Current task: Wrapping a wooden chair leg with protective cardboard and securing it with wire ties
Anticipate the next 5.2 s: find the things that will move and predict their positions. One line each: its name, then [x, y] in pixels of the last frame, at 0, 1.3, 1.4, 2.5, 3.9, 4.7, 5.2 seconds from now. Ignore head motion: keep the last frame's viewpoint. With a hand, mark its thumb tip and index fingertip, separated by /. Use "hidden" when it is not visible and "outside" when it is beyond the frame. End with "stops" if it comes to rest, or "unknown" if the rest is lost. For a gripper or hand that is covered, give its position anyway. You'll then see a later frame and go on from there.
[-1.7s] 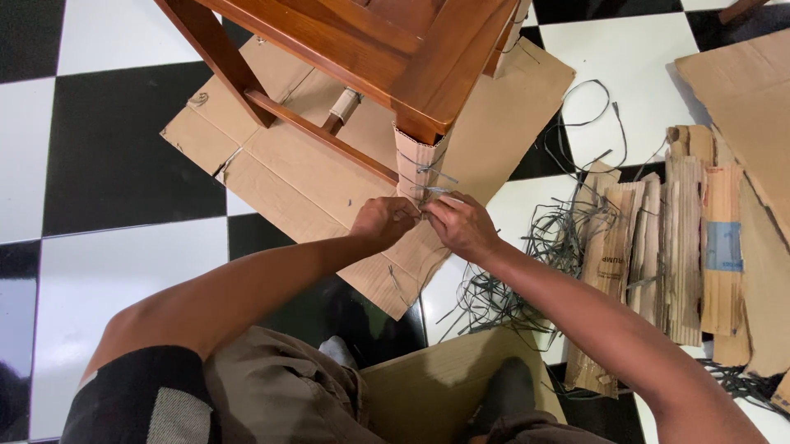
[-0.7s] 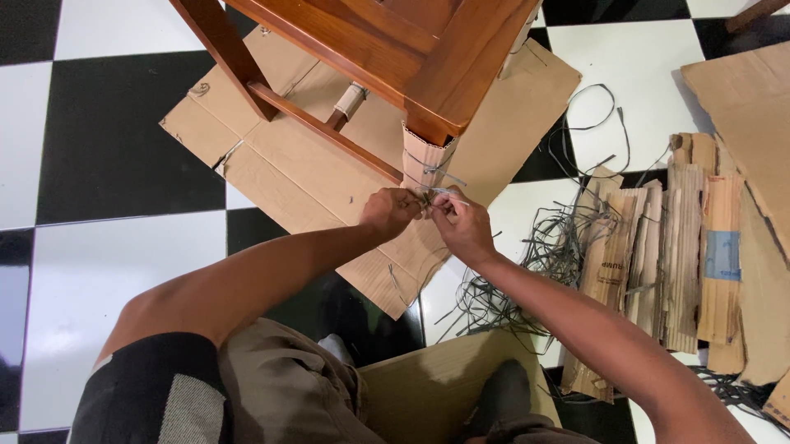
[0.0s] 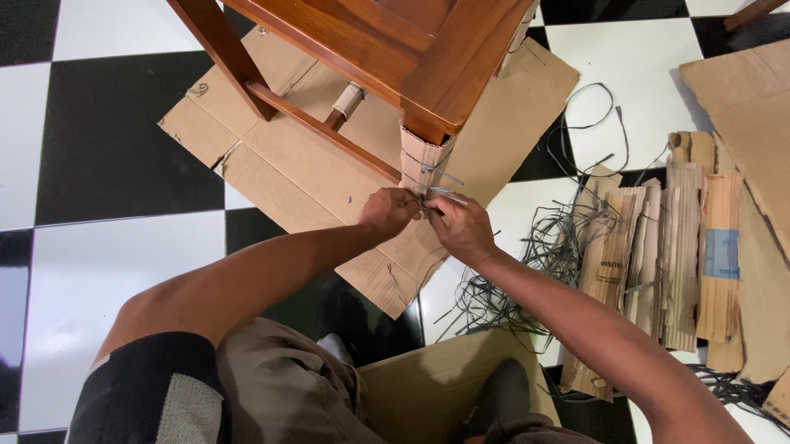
dark wire tie: hidden hidden hidden hidden [490, 249] [446, 223] [432, 232]
left hand: [417, 210]/[418, 212] [418, 210]/[415, 205] [418, 208]/[414, 204] [413, 205]/[409, 201] [385, 248]/[388, 236] [444, 235]/[445, 225] [405, 221]/[407, 224]
right hand: [426, 211]/[425, 206] [428, 212]/[422, 206] [429, 214]/[422, 206] [441, 222]/[438, 219] [503, 257]/[491, 248] [453, 227]/[465, 236] [486, 256]/[482, 266]

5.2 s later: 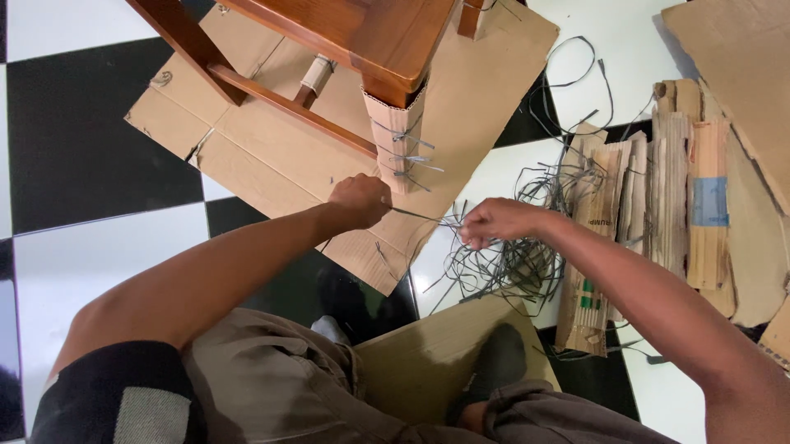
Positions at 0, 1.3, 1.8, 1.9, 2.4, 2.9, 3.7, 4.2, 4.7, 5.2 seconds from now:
dark wire tie: [413, 215] [419, 223] [413, 222] [410, 217] [440, 163] hidden hidden hidden [374, 203] [413, 198]
left hand: [386, 206]/[389, 209] [402, 224]/[401, 223] [399, 222]/[398, 221] [392, 215]/[390, 214] [369, 214]/[374, 190] [370, 207]/[379, 190] [369, 211]/[370, 200] [371, 203]/[372, 204] [368, 212]/[370, 209] [373, 201]/[374, 199]
right hand: [469, 234]/[466, 245] [446, 230]/[447, 234] [431, 227]/[430, 228] [443, 223]/[443, 224] [448, 168]/[449, 174] [414, 182]/[422, 166] [443, 233]/[449, 217] [423, 191]/[429, 179] [429, 191]/[435, 195] [421, 216]/[422, 218]

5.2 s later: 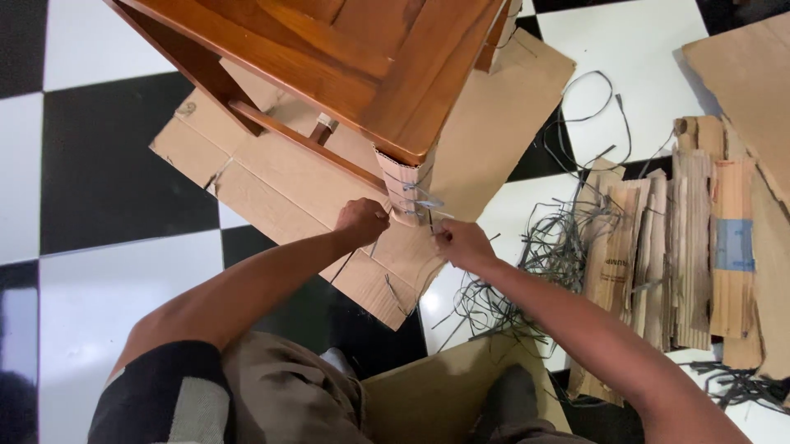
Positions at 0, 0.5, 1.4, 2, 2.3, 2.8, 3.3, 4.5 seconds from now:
dark wire tie: [428, 220] [424, 223] [432, 236] [429, 233] stops
left hand: [388, 221]/[389, 219] [379, 238]/[381, 236] [426, 236]/[426, 237] [428, 238]/[429, 240] [429, 242]/[430, 243] [425, 240]/[427, 241] [420, 236]/[421, 236] [413, 237]/[419, 236]
right hand: [436, 239]/[437, 241] [440, 246]/[440, 242] [442, 248]/[442, 252] [441, 233]/[440, 231] [423, 237]/[422, 235] [424, 239]/[425, 245] [432, 237]/[427, 235] [434, 234]/[429, 233]

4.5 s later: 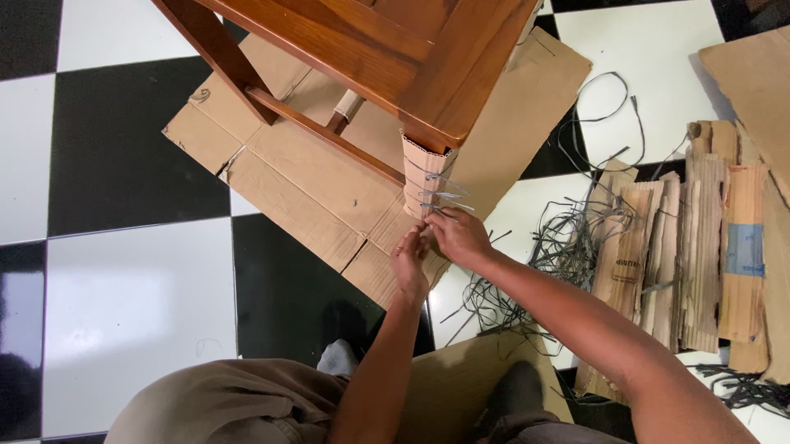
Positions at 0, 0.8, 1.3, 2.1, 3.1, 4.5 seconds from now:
left hand: [414, 230]/[420, 229] [412, 230]/[414, 234] [401, 218]/[402, 223] [429, 229]/[430, 228] [437, 236]/[432, 226] [424, 222]/[424, 229]
right hand: [436, 227]/[430, 227] [433, 230]/[432, 225] [443, 217]/[446, 221] [439, 244]/[438, 242] [432, 223]/[431, 222] [431, 226]/[431, 225]

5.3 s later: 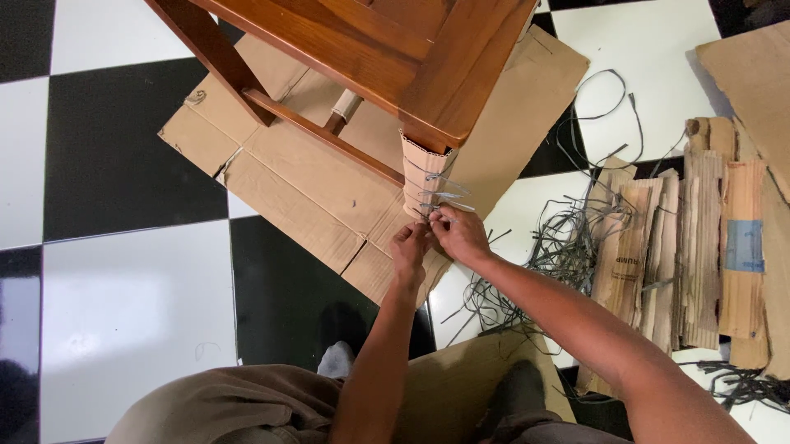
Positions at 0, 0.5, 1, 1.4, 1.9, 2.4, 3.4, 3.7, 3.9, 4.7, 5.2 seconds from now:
wooden chair: [375, 55] [375, 55] [375, 55] [375, 55] [375, 55] [375, 55] [375, 55] [375, 55] [375, 55] [375, 55] [373, 26]
dark wire tie: [426, 222] [425, 221] [423, 219] [424, 219] [424, 220] [425, 221] [429, 221] [429, 220] [427, 220] [508, 194] [508, 194]
left hand: [422, 222]/[424, 227] [421, 223]/[422, 228] [426, 228]/[423, 220] [423, 232]/[422, 217] [426, 226]/[426, 223] [417, 224]/[420, 225] [426, 221]/[426, 224] [426, 218]/[425, 220] [424, 218]/[424, 222] [306, 93]/[298, 95] outside
right hand: [435, 224]/[434, 221] [433, 226]/[431, 226] [430, 228]/[429, 227] [430, 228]/[429, 227] [429, 226]/[428, 225] [439, 227]/[437, 224] [442, 235]/[443, 237] [441, 237]/[440, 237] [439, 238]/[438, 240] [456, 179]/[459, 183] [512, 102]/[528, 35]

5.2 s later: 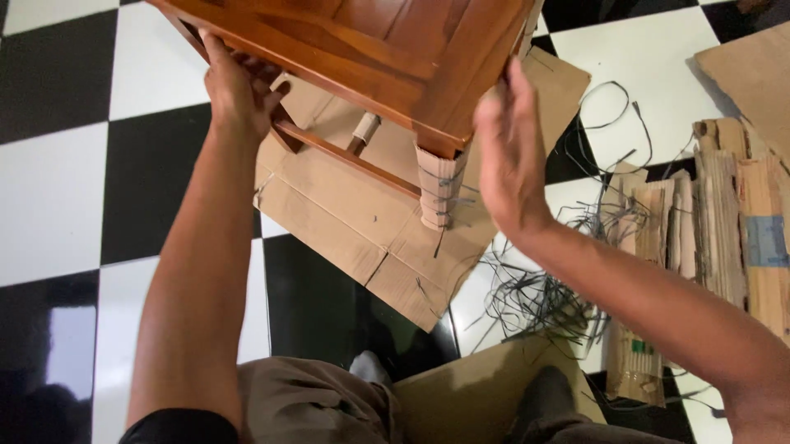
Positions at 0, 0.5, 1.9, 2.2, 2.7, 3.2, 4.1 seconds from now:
wooden chair: [377, 59] [363, 56] [349, 25] [352, 30] [378, 45] [374, 43] [375, 75]
large flattened cardboard sheet: [386, 187] [386, 187] [384, 161] [395, 174] stops
left hand: [202, 42]/[258, 42] [185, 13]/[201, 12] [259, 67]/[304, 78] [351, 161]/[338, 127] [369, 176]/[358, 171] [378, 175]/[355, 174] [406, 194]/[390, 198]
right hand: [493, 114]/[507, 58] [454, 133]/[508, 58] [584, 23]/outside [596, 25]/outside [510, 154]/[540, 133] [517, 155]/[539, 137] [518, 275]/[519, 247]

